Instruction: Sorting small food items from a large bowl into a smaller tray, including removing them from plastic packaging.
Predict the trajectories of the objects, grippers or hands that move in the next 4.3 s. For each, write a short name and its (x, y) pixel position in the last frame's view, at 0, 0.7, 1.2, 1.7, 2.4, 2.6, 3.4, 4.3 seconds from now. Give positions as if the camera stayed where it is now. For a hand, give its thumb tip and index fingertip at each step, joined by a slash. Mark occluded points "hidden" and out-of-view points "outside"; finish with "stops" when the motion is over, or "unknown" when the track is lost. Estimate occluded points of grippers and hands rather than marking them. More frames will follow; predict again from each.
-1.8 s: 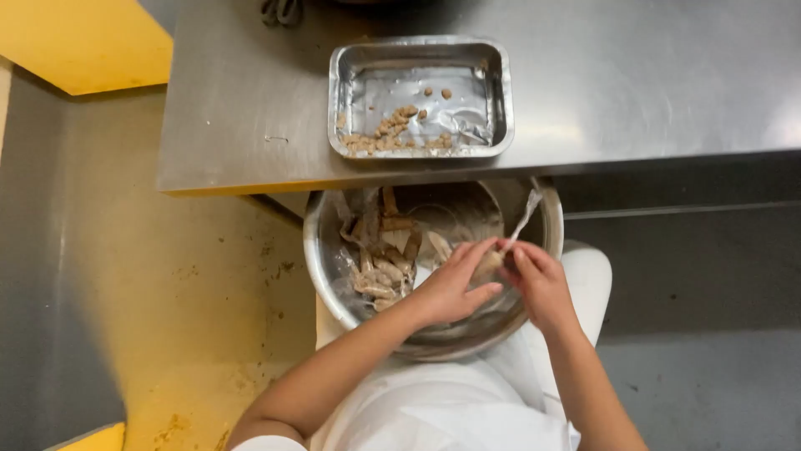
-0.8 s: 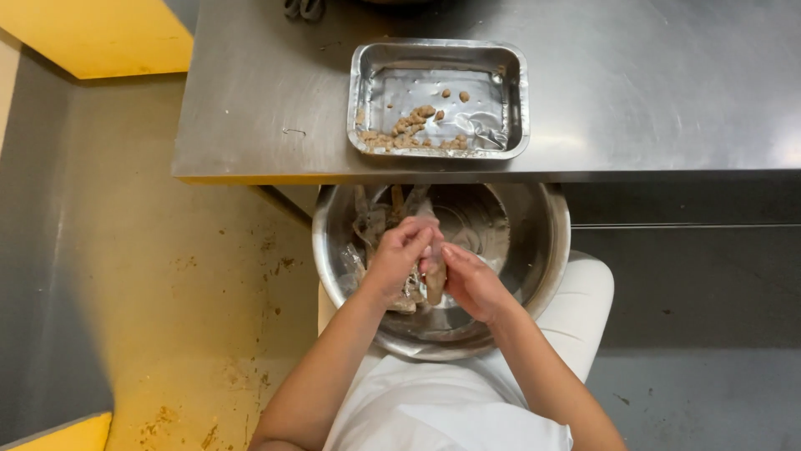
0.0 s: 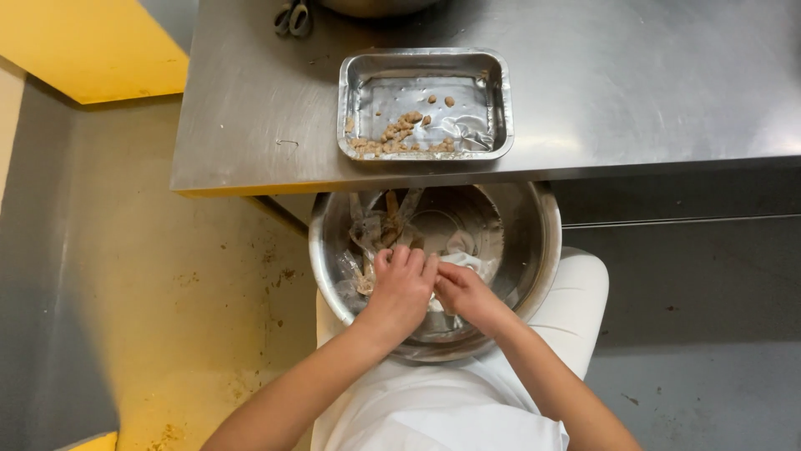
white printed cloth: (461, 266) (461, 266) (461, 266) (461, 266) (461, 266) (461, 266) (466, 274) (409, 300)
sausage in clear casing: (460, 288) (514, 259) (438, 244) (443, 264) (454, 276) (465, 268) (456, 293) hidden
left hand: (433, 277)/(434, 259) (401, 158)/(407, 125) (443, 260)/(454, 277) (445, 255)/(448, 244) (448, 281)/(452, 270) (461, 266)/(463, 264) (450, 272)/(454, 274) (390, 233)/(396, 218)
right hand: (430, 277)/(426, 287) (518, 263)/(506, 274) (463, 239)/(457, 236) (448, 267)/(450, 263) (453, 280)/(456, 271) (471, 270)/(465, 256) (457, 296)/(454, 300) (402, 242)/(405, 236)

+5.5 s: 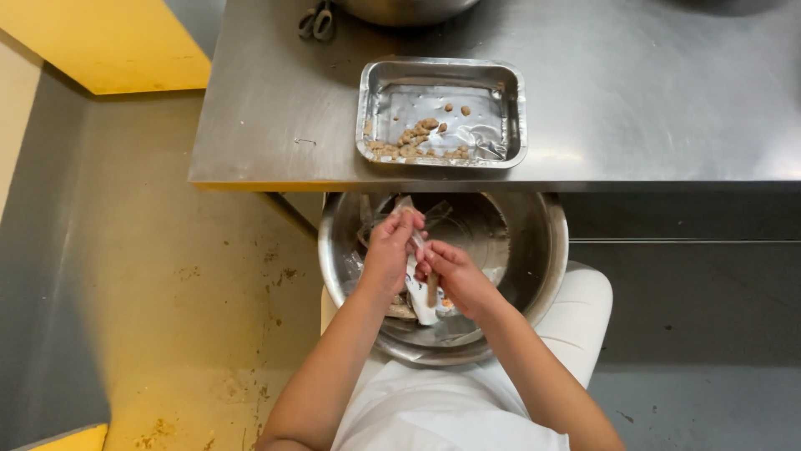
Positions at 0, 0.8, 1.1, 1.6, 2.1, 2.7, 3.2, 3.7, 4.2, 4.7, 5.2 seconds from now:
sausage in clear casing: (432, 286) (435, 279) (434, 270) (454, 258) (502, 270) (503, 270) (432, 292) (422, 286) (442, 253) (459, 259) (458, 267)
left hand: (409, 212)/(423, 231) (422, 240)/(435, 247) (429, 242)/(441, 270) (446, 266)/(451, 257) (488, 270)/(480, 268) (479, 274)/(466, 227) (435, 265)/(439, 275) (347, 173)/(340, 164) (422, 223)/(422, 220) (457, 257)/(465, 255) (388, 204)/(397, 203)
right hand: (424, 250)/(416, 258) (435, 281)/(434, 296) (437, 276)/(428, 290) (449, 268)/(454, 281) (507, 267)/(505, 282) (505, 271)/(504, 278) (446, 278)/(446, 278) (439, 273)/(437, 273) (468, 239)/(462, 239) (463, 247)/(458, 248) (470, 264)/(469, 257)

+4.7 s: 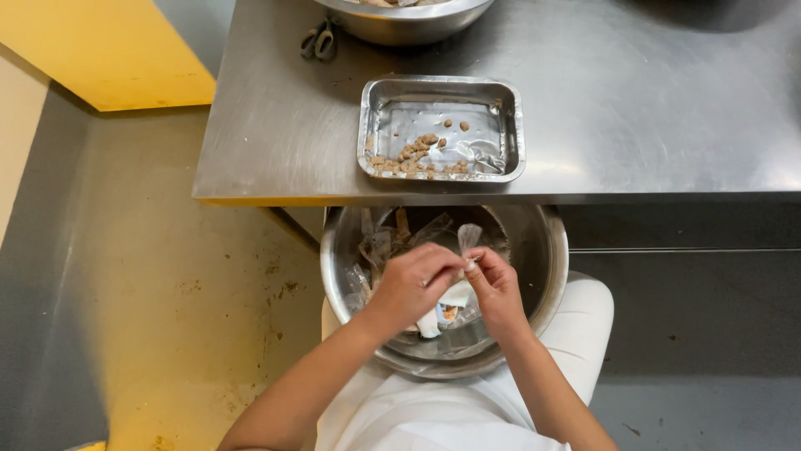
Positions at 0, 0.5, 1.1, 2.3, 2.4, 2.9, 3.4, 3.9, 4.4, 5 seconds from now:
sausage in clear casing: (461, 269) (459, 277) (453, 312) (438, 317) hidden hidden hidden hidden hidden hidden
sausage in clear casing: hidden hidden hidden hidden hidden hidden (425, 246) (443, 316) (448, 295) (445, 287)
left hand: (459, 268)/(467, 266) (390, 216)/(398, 215) (448, 314)/(448, 308) (421, 277)/(424, 290) (423, 278)/(415, 281) (395, 196)/(396, 185) (432, 234)/(435, 260) (403, 223)/(414, 247) (357, 178)/(347, 156) (438, 270)/(440, 274)
right hand: (464, 258)/(460, 259) (471, 274)/(470, 268) (451, 311)/(458, 305) (439, 318)/(434, 322) (442, 309)/(438, 311) (416, 235)/(430, 240) (428, 243)/(420, 250) (440, 289)/(433, 303) (452, 297)/(444, 307) (461, 269)/(459, 270)

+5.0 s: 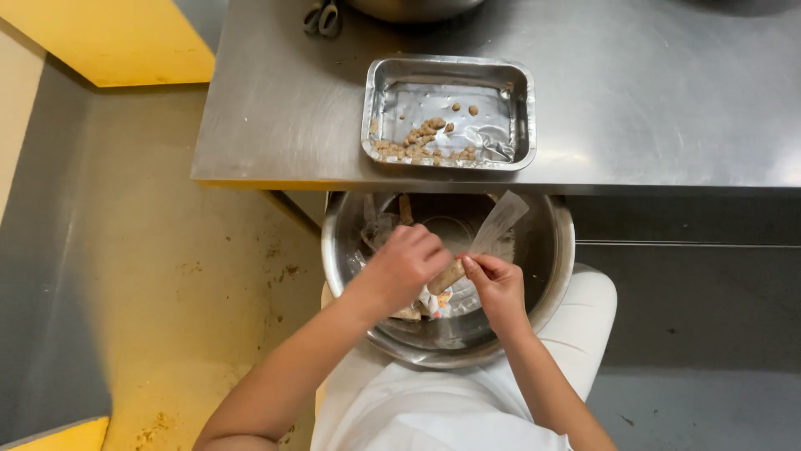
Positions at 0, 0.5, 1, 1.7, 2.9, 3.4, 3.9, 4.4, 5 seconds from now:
white printed cloth: (433, 301) (433, 301) (433, 301) (433, 301) (433, 301) (433, 301) (487, 270) (474, 240) (474, 240)
sausage in clear casing: (447, 276) (468, 268) (473, 285) (459, 297) (460, 303) (474, 313) (478, 287) hidden hidden
left hand: (441, 259)/(442, 262) (464, 266)/(458, 280) (334, 132)/(336, 124) (461, 269)/(452, 288) (455, 304)/(462, 297) (457, 264)/(460, 257) (475, 252)/(477, 258) (434, 270)/(450, 260) (430, 263)/(429, 267)
right hand: (464, 258)/(461, 259) (470, 258)/(466, 268) (474, 269)/(472, 280) (468, 284)/(467, 284) (464, 309)/(462, 306) (476, 287)/(469, 288) (478, 285)/(473, 291) (452, 287)/(448, 281) (436, 255)/(423, 246)

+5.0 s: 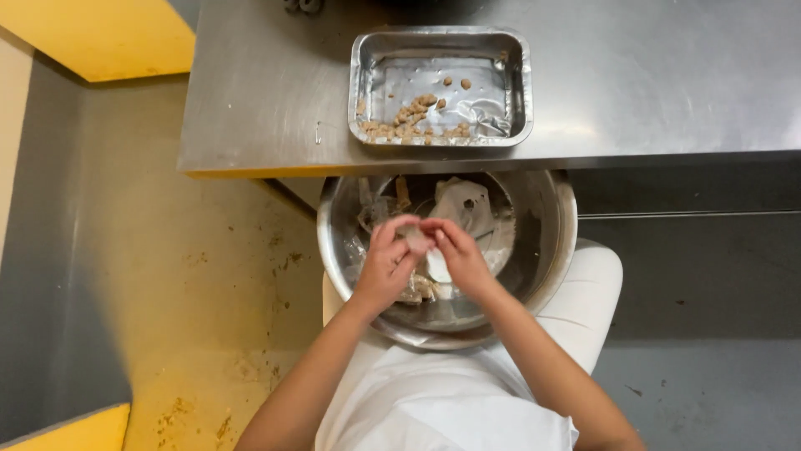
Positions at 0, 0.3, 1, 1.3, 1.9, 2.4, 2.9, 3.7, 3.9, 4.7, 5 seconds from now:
sausage in clear casing: (419, 241) (424, 272) (452, 261) (451, 256) (465, 262) (461, 270) (465, 279) (533, 268) (604, 282) (449, 268) (468, 252)
left hand: (423, 246)/(422, 250) (426, 212)/(438, 233) (339, 172)/(328, 136) (338, 175)/(350, 168) (471, 254)/(477, 253) (378, 165)/(389, 158) (455, 262)/(475, 238) (482, 236)/(481, 223) (453, 132)/(447, 131) (448, 232)/(455, 246) (464, 254)/(463, 248)
right hand: (430, 237)/(417, 228) (427, 265)/(417, 268) (457, 260)/(446, 268) (467, 248)/(463, 247) (473, 233)/(470, 234) (477, 240)/(468, 254) (458, 255)/(452, 263) (534, 270)/(524, 285) (607, 291)/(586, 300) (466, 244)/(463, 245) (469, 254)/(468, 248)

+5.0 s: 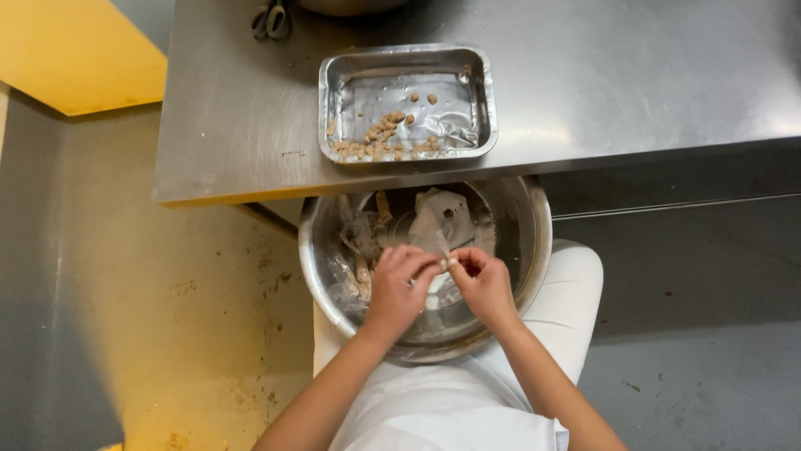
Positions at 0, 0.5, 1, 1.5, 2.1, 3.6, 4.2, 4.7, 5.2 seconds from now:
white printed cloth: (442, 223) (442, 223) (442, 223) (462, 239) (451, 235) (432, 218) stops
sausage in clear casing: (446, 264) (447, 299) (463, 274) (480, 288) (482, 264) hidden hidden hidden hidden
sausage in clear casing: hidden hidden hidden hidden hidden hidden (418, 283) (430, 277) (451, 268)
left hand: (441, 267)/(440, 261) (442, 288)/(440, 282) (463, 271)/(465, 271) (465, 258)/(459, 240) (466, 243)/(446, 197) (433, 255)/(446, 271) (334, 195)/(327, 191) (333, 210)/(352, 204) (442, 268)/(436, 279)
right hand: (448, 266)/(447, 260) (443, 285)/(449, 276) (460, 282)/(456, 286) (480, 261)/(470, 262) (492, 247)/(483, 241) (431, 277)/(410, 272) (424, 284)/(422, 299) (449, 253)/(445, 253) (457, 243)/(451, 244)

